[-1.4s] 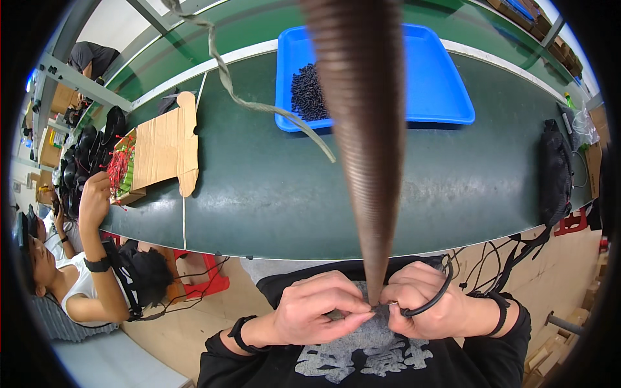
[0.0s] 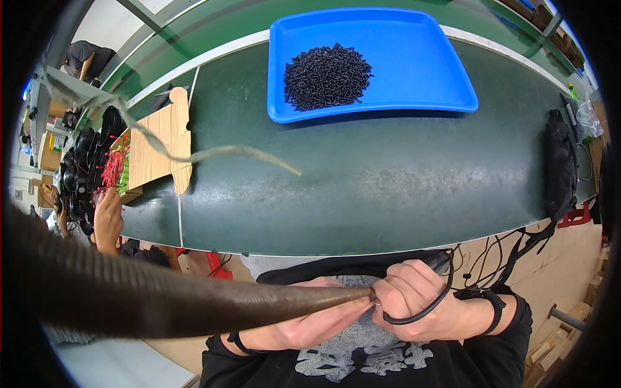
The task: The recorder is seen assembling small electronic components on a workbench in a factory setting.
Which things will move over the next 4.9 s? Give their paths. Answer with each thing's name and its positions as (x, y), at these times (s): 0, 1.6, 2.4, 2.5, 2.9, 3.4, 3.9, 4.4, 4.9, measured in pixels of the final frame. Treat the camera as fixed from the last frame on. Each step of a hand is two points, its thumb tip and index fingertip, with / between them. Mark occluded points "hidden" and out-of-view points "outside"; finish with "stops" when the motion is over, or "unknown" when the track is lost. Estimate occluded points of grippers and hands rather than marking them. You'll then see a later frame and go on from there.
long metal spring with tied cord: (184, 305) (312, 125) (305, 117) (301, 116) (372, 111) (356, 111) (346, 107) (384, 99) (344, 104)
black electric screwdriver: (386, 310) (389, 302) (388, 295) (387, 295) (386, 293) (386, 289) (379, 291) stops
left hand: (363, 302)/(367, 297) (366, 304)/(367, 291) (367, 295)/(363, 284) (367, 292)/(362, 281) (361, 284)/(358, 277) (346, 291)/(358, 280) (361, 285)/(356, 278) (348, 284)/(353, 278) (362, 285)/(357, 277)
right hand: (379, 304)/(381, 284) (372, 304)/(375, 288) (372, 295)/(373, 280) (370, 296)/(369, 277) (371, 292)/(361, 257) (376, 286)/(357, 243) (369, 289)/(354, 237) stops

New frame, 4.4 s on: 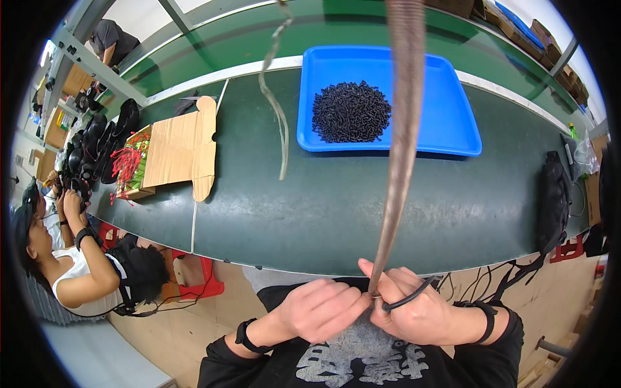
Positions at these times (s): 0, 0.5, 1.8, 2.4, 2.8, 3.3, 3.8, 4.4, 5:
long metal spring with tied cord: (404, 141) (369, 141) (369, 136) (267, 107) (296, 87) (441, 22) (434, 17) (384, 146) (396, 166)
black electric screwdriver: (387, 305) (385, 305) (387, 299) (387, 292) (414, 291) (526, 229) (494, 204) (473, 213) (452, 221)
left hand: (355, 301)/(361, 295) (368, 302)/(365, 294) (365, 291)/(370, 265) (376, 280)/(376, 268) (389, 281)/(393, 258) (353, 290)/(361, 258) (235, 262)/(231, 223) unknown
right hand: (374, 306)/(368, 255) (371, 308)/(366, 254) (375, 302)/(360, 265) (373, 301)/(369, 260) (402, 300)/(397, 286) (537, 152)/(522, 163) (480, 131)/(471, 144) (414, 187)/(416, 195) (421, 209)/(424, 195)

